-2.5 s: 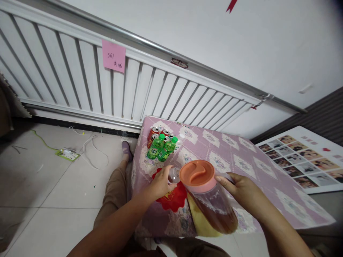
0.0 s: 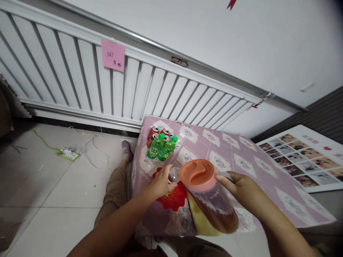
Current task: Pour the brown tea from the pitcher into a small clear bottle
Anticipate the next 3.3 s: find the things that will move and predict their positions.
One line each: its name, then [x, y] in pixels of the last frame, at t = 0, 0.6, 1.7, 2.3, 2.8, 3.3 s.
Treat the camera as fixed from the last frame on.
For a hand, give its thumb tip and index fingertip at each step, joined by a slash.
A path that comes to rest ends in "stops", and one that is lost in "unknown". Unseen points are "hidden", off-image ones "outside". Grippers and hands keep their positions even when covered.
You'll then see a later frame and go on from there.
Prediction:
right hand: [213, 174]/[226, 188] [214, 174]/[226, 188] [226, 190]/[234, 204] [221, 184]/[228, 197] [217, 181]/[224, 193] [216, 180]/[226, 194]

